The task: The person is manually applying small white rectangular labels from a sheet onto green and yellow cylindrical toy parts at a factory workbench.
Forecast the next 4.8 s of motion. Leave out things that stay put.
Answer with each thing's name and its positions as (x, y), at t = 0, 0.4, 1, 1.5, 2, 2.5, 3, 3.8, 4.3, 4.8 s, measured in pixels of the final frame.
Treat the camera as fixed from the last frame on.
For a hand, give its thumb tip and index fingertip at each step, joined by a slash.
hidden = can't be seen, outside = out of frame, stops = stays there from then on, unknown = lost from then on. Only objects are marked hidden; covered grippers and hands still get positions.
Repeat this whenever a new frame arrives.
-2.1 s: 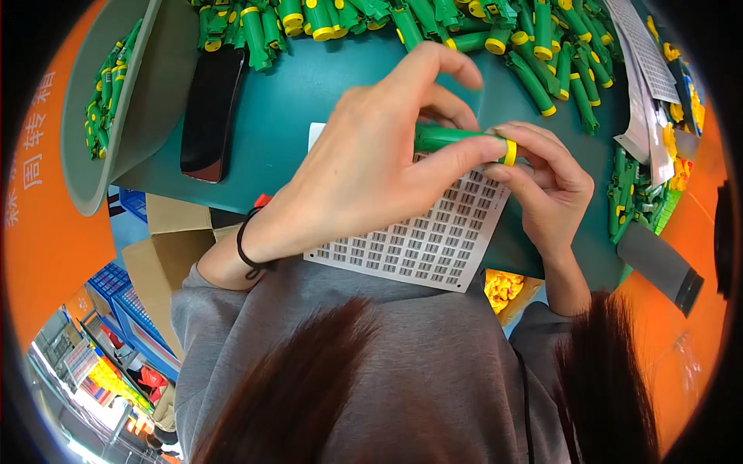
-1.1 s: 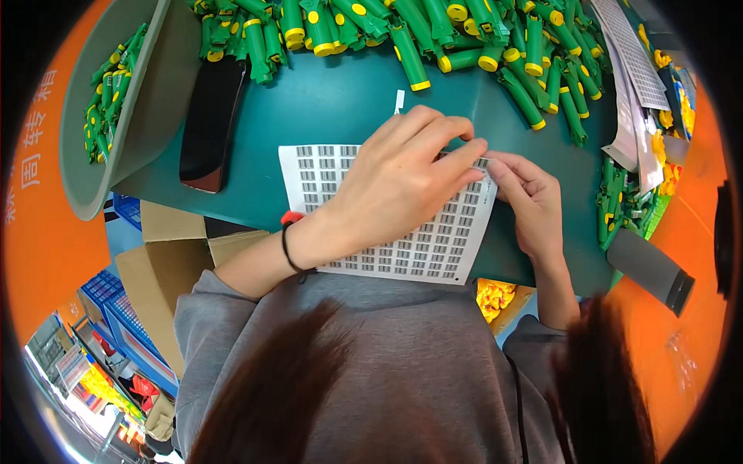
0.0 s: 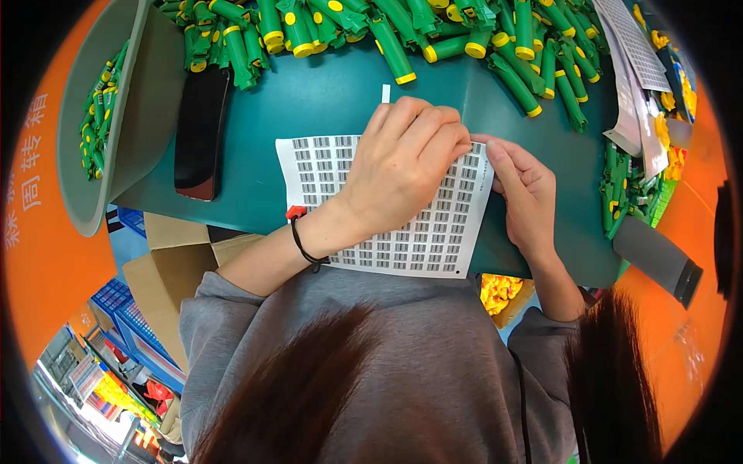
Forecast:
green and yellow toy cylinder: (514, 85) (514, 85) (470, 147) (469, 149) (465, 156) hidden hidden hidden hidden hidden
green and yellow toy cylinder: (524, 70) (524, 70) (524, 70) (524, 70) (524, 70) (520, 75) (485, 145) (454, 160) stops
left hand: (455, 149)/(459, 137) (456, 146)/(452, 132) (458, 148)/(456, 135) (462, 148)/(459, 138) (477, 156)/(471, 159) (141, 76)/(125, 64) (403, 154)/(414, 141) (418, 135)/(417, 126) (454, 161)/(452, 149) (455, 162)/(453, 149)
right hand: (492, 147)/(471, 139) (537, 112)/(548, 96) (491, 172)/(501, 133) (490, 178)/(500, 137) (485, 179)/(492, 141) (508, 78)/(523, 58) (505, 141)/(503, 100) (470, 172)/(467, 141) (473, 175)/(476, 132) (469, 180)/(473, 137)

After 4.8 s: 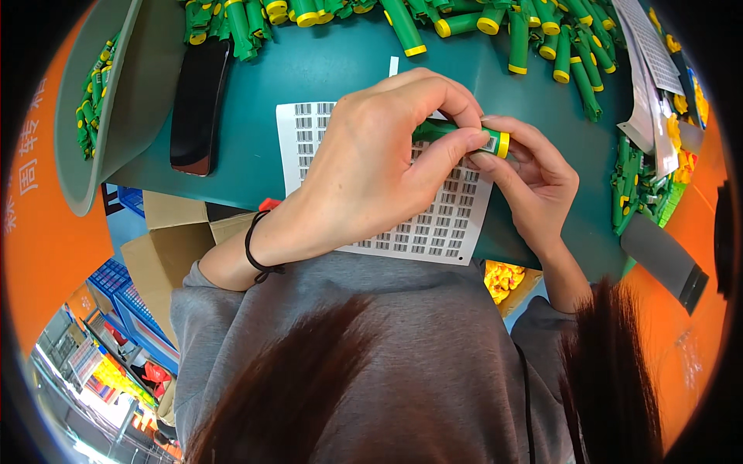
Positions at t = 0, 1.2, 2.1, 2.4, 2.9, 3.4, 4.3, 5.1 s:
green and yellow toy cylinder: (519, 44) (491, 103) (453, 142) (452, 142) (456, 147) hidden hidden hidden
green and yellow toy cylinder: (586, 90) (586, 90) (586, 90) (586, 90) (586, 90) (581, 82) (429, 143) (426, 142)
left hand: (465, 137)/(464, 124) (404, 119)/(411, 100) (458, 145)/(451, 131) (453, 140)/(449, 128) (468, 159)/(461, 143) unknown
right hand: (479, 159)/(484, 114) (498, 137)/(494, 101) (470, 166)/(477, 125) (469, 165)/(477, 124) (475, 167)/(479, 128) (562, 65)/(582, 66) (456, 162)/(453, 129) (452, 160)/(452, 129)

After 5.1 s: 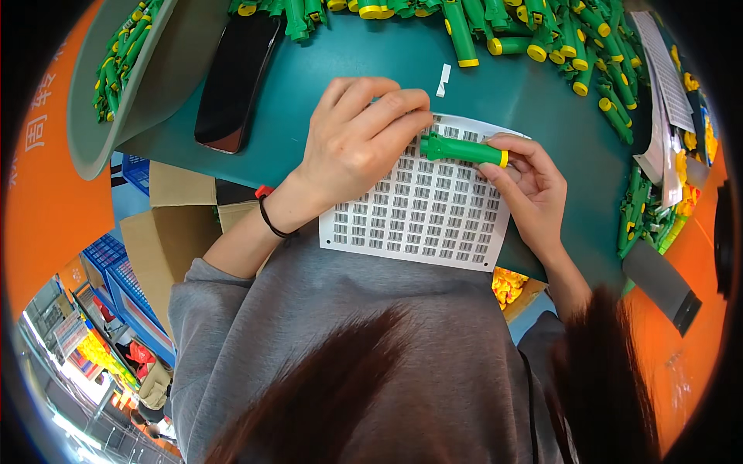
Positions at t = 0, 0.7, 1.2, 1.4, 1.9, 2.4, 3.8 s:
green and yellow toy cylinder: (464, 151) (463, 152) (469, 147) (470, 151) (472, 153) (479, 157) hidden
green and yellow toy cylinder: (511, 45) (511, 45) (511, 45) (511, 45) (511, 45) (511, 45) (472, 142)
left hand: (407, 128)/(419, 118) (415, 120)/(419, 108) (467, 147)/(465, 137) (471, 151)/(470, 142) (473, 152)/(471, 146) (487, 153)/(478, 138) (401, 109)/(400, 100)
right hand: (486, 172)/(489, 142) (485, 174)/(487, 143) (487, 173)/(493, 135) (488, 176)/(493, 138) (487, 178)/(493, 138) (491, 187)/(500, 146) (482, 159)/(478, 132)

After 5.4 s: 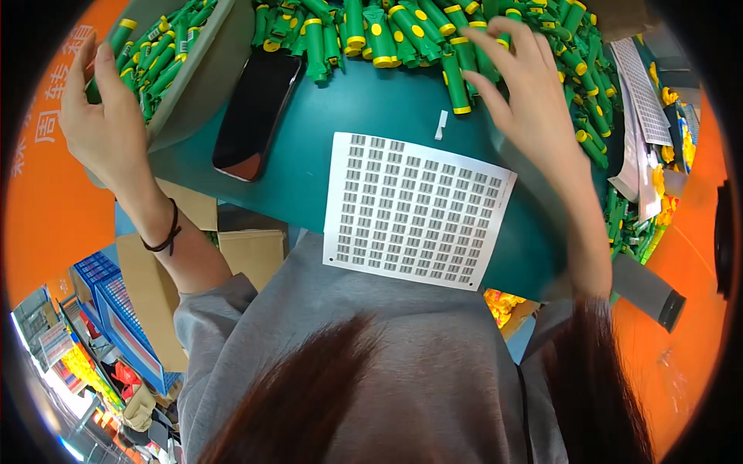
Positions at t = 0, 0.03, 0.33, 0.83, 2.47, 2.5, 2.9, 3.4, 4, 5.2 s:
green and yellow toy cylinder: (485, 55) (485, 55) (492, 70) (466, 188) (468, 190) (468, 189) (468, 192) (109, 93) hidden hidden
green and yellow toy cylinder: (468, 63) (468, 63) (468, 63) (468, 63) (468, 63) (468, 63) (468, 63) (466, 80) (434, 195) (436, 188)
left hand: (131, 37)/(131, 26) (133, 31)/(124, 22) (398, 152)/(405, 128) (386, 157)/(390, 143) (468, 191)/(468, 178) (468, 191)/(468, 178) (478, 195)/(470, 183) (138, 63)/(121, 60) (377, 155)/(378, 134) (365, 151)/(367, 141)
right hand: (483, 81)/(482, 43) (478, 74)/(479, 35) (493, 78)/(489, 49) (476, 201)/(482, 174) (471, 208)/(485, 178) (471, 208)/(485, 178) (473, 214)/(501, 165) (465, 81)/(480, 68) (462, 208)/(459, 182) (455, 205)/(458, 173)

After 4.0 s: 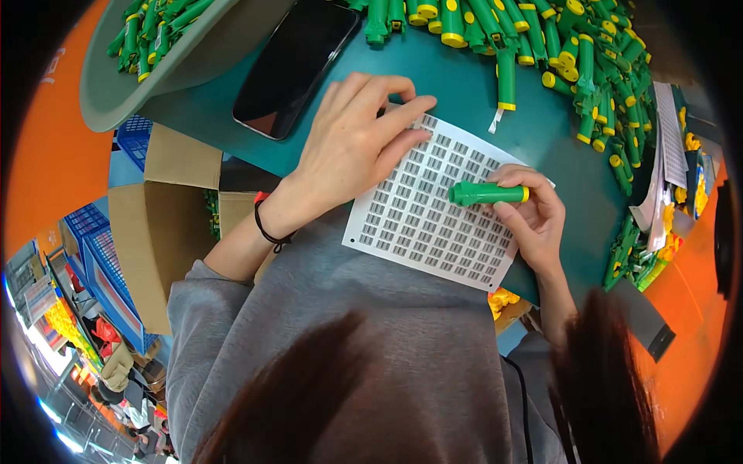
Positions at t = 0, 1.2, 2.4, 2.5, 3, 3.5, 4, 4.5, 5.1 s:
green and yellow toy cylinder: (489, 194) (491, 186) (499, 186) (500, 187) (500, 187) (522, 199) outside hidden hidden
green and yellow toy cylinder: (506, 78) (506, 78) (506, 78) (506, 78) (506, 78) (506, 78) (506, 78) (483, 166) (473, 161)
left hand: (419, 136)/(425, 114) (407, 130)/(412, 119) (495, 184)/(494, 173) (494, 185)/(493, 173) (495, 183)/(496, 163) (529, 195)/(509, 204) (283, 13)/outside (401, 130)/(407, 108) (397, 121)/(401, 112)
right hand: (498, 207)/(501, 181) (492, 203)/(501, 172) (491, 203)/(504, 171) (490, 203)/(503, 171) (490, 201)/(501, 170) (583, 225)/(565, 120) (536, 85)/(530, 71) (498, 182)/(495, 156) (491, 182)/(493, 152)

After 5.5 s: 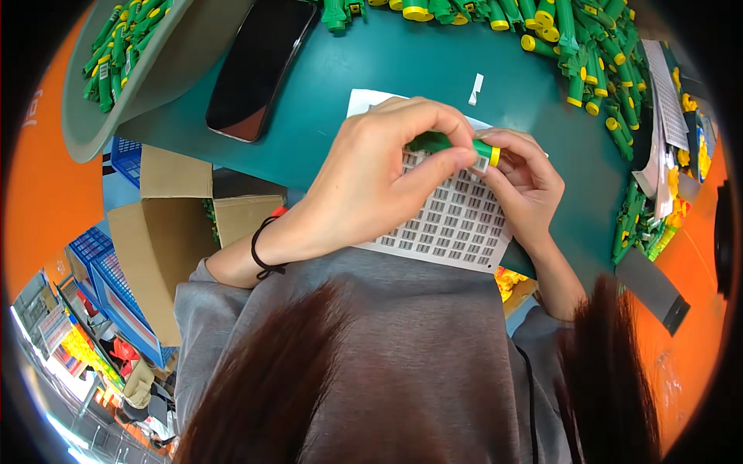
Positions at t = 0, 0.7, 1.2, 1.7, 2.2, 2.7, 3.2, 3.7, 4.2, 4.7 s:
white barcode label sheet: (430, 186) (430, 186) (430, 186) (430, 186) (442, 188) (471, 186) (489, 202) (459, 215) (459, 182) (461, 170)
green and yellow toy cylinder: (455, 147) (455, 146) (472, 159) hidden hidden hidden hidden hidden hidden hidden
left hand: (454, 159)/(454, 145) (457, 149)/(453, 136) (498, 170)/(497, 158) unknown
right hand: (476, 168)/(485, 133) (473, 170)/(485, 134) (543, 182)/(519, 85) (551, 171)/(565, 148) (525, 175)/(540, 151) (560, 193)/(572, 162) (566, 214)/(581, 181) (547, 194)/(540, 196) (520, 169)/(527, 134) (548, 177)/(572, 143)

